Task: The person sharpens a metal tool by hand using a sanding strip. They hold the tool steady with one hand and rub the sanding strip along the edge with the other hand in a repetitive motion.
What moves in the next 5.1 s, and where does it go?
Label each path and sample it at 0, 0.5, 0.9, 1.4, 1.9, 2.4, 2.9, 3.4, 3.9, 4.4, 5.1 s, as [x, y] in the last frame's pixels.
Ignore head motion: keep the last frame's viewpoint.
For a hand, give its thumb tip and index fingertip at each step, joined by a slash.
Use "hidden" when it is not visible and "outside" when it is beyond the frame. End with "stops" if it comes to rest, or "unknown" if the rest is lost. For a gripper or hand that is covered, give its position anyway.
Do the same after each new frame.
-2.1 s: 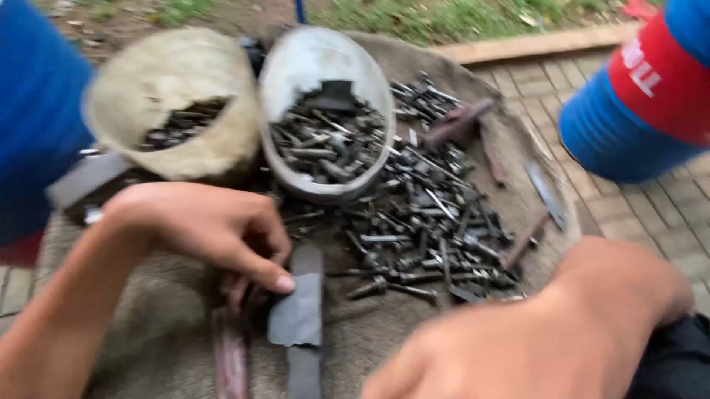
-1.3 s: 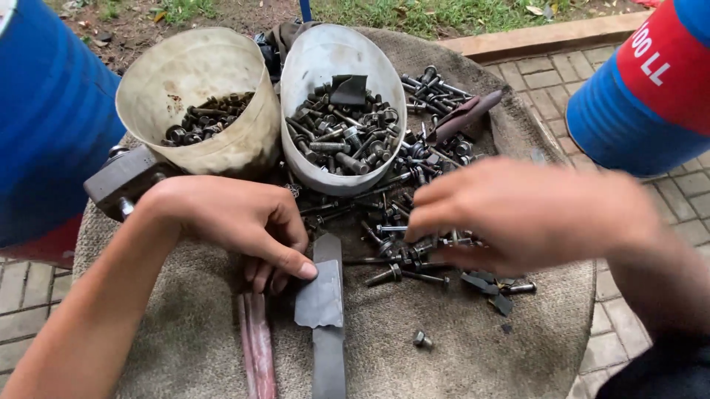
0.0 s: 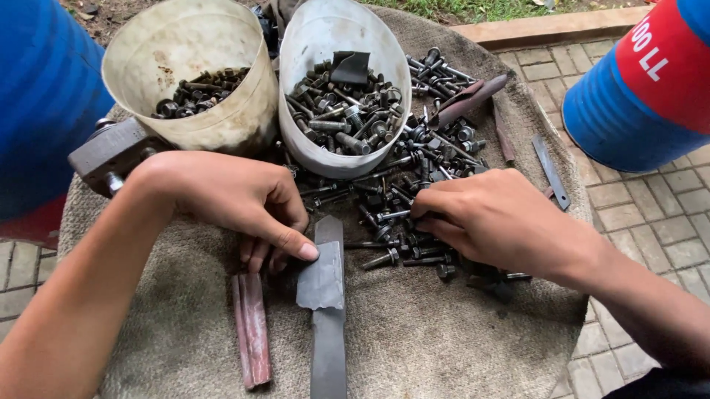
grey sandpaper piece: [321, 277] [323, 279] [318, 280] [318, 279] [307, 281] [240, 262] [251, 250] stops
curled maroon sandpaper strip: hidden hidden hidden hidden hidden [265, 213] [280, 202] [273, 195] [297, 210] [307, 183] [334, 187]
small round-headed metal bolt: [423, 219] [427, 252] [435, 245] [395, 256] hidden hidden hidden hidden hidden hidden hidden
left hand: [313, 261]/[268, 267] [323, 258]/[264, 274] [334, 262]/[271, 265] [321, 264]/[274, 266] [308, 264]/[268, 273] [222, 262]/[207, 264] [270, 221]/[271, 190] [305, 168]/[280, 178] [319, 193]/[323, 153] [314, 160]/[290, 129] [351, 185]/[319, 140]
right hand: [419, 224]/[423, 217] [433, 253]/[426, 245] [439, 240]/[433, 234] [410, 269]/[404, 256] [330, 276]/[324, 268] [329, 271]/[317, 257] [331, 258]/[326, 240] [342, 243]/[328, 232] [335, 215]/[327, 199] [335, 220]/[321, 183] [345, 212]/[339, 189]

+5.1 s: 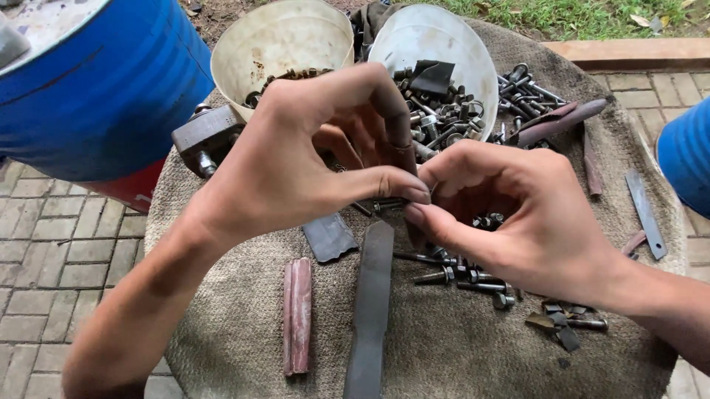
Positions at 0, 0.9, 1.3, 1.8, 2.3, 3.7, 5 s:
curled maroon sandpaper strip: [408, 194] [381, 256] [366, 286] [366, 286] [365, 285] [359, 280] [364, 277]
left hand: [428, 195]/[404, 145] [409, 220]/[398, 195] [395, 255]/[378, 233] [386, 254]/[382, 230] [392, 256]/[380, 230] [351, 271]/[405, 249] [361, 260]/[399, 254]
right hand: [412, 221]/[409, 197] [410, 296]/[410, 307] [392, 315]/[421, 321] [415, 298]/[450, 296] [387, 295]/[379, 279] [376, 284]/[366, 270] [378, 329]/[350, 304]

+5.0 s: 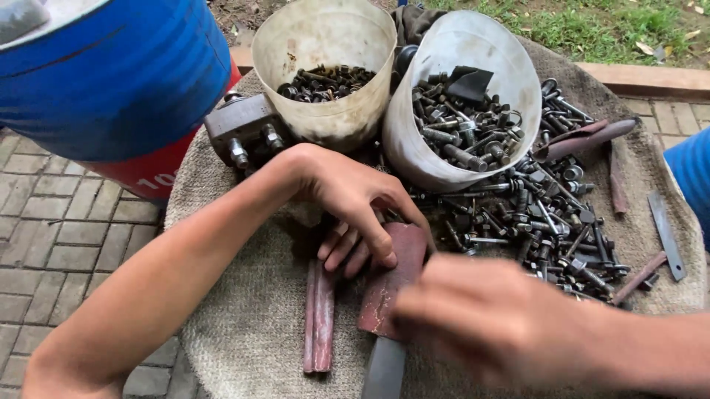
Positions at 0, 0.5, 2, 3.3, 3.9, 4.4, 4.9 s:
small round-headed metal bolt: hidden hidden [397, 327] [408, 285] hidden hidden [416, 242]
left hand: [394, 261]/[426, 258] [399, 242]/[419, 264] [388, 268]/[450, 254] [393, 264]/[414, 264] [392, 265]/[412, 265] [393, 264]/[425, 268] [392, 267]/[404, 270]
right hand: [423, 333]/[391, 306] [416, 330]/[393, 311] [422, 333]/[383, 318] [421, 289]/[397, 272] [422, 288]/[397, 285] [422, 324]/[391, 317] [419, 251]/[410, 240]

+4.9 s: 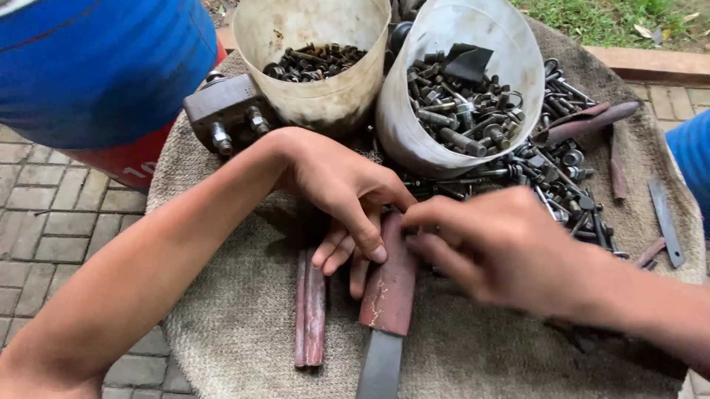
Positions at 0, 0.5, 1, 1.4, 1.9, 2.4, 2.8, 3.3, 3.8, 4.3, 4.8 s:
small round-headed metal bolt: [410, 233] [397, 310] [393, 304] [399, 262] [400, 262] [399, 260] [398, 259] hidden hidden hidden hidden
left hand: [386, 259]/[398, 261] [410, 225]/[403, 265] [408, 233]/[401, 261] [407, 236]/[397, 257] [407, 233]/[403, 255] [405, 235]/[407, 259] [406, 234]/[394, 255] [408, 234]/[393, 254] [413, 233]/[408, 260] [416, 234]/[415, 263] [420, 233]/[397, 266]
right hand: [414, 242]/[404, 231] [418, 309]/[391, 291] [411, 311]/[388, 297] [400, 273]/[402, 260] [405, 273]/[397, 258] [393, 324]/[380, 308] [397, 273]/[396, 255] [400, 301]/[392, 297] [403, 321]/[387, 311] [399, 329]/[386, 315] [406, 285]/[401, 285]

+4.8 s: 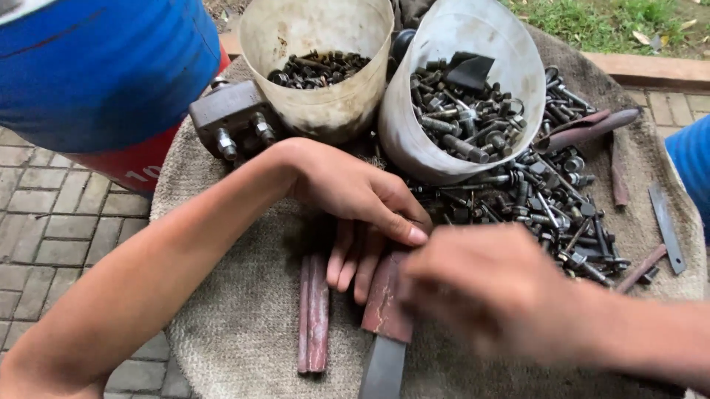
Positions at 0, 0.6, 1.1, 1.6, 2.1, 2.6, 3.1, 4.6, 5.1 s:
left hand: [424, 239]/[401, 272] [421, 244]/[408, 265] [424, 238]/[403, 258] [429, 241]/[420, 267] [428, 246]/[427, 270] [428, 245]/[441, 272] [428, 239]/[437, 269] [430, 244]/[439, 271] [437, 227]/[443, 266]
right hand: [412, 291]/[406, 292] [421, 334]/[388, 331] [411, 283]/[410, 277] [411, 300]/[409, 294] [432, 312]/[387, 304] [422, 334]/[391, 323] [431, 325]/[396, 322] [429, 317]/[395, 325] [412, 345]/[392, 331]

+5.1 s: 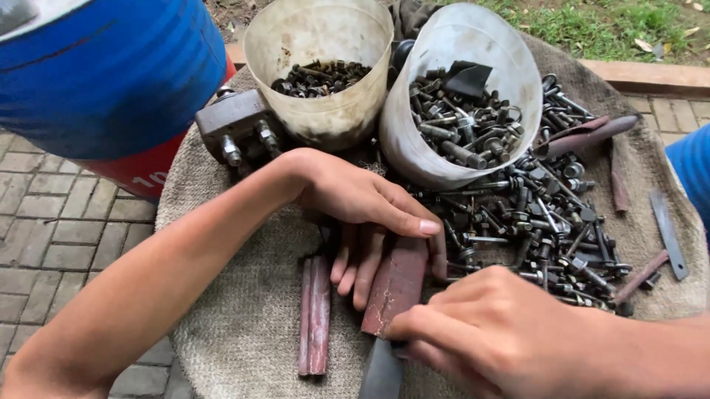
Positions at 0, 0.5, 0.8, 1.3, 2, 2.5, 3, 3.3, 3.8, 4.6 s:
curled maroon sandpaper strip: [396, 283] [392, 291] [394, 287] [393, 290] [397, 285] [395, 291] [382, 289] [387, 293] [389, 296] [395, 287]
small round-headed metal bolt: [397, 344] hidden hidden hidden hidden hidden hidden [402, 306] hidden hidden
left hand: [436, 232]/[443, 271] [429, 237]/[444, 252] [431, 236]/[444, 264] [424, 237]/[441, 257] [432, 242]/[442, 275] [428, 239]/[448, 253] [420, 231]/[445, 238] [422, 237]/[446, 252] [419, 237]/[443, 235] [432, 239]/[438, 269]
right hand: [411, 349]/[391, 335] [423, 289]/[408, 293] [420, 324]/[398, 327] [420, 274]/[407, 269] [410, 346]/[391, 334] [432, 308]/[414, 283] [399, 312]/[385, 295] [407, 319]/[397, 300] [402, 312]/[374, 299] [428, 340]/[414, 337]

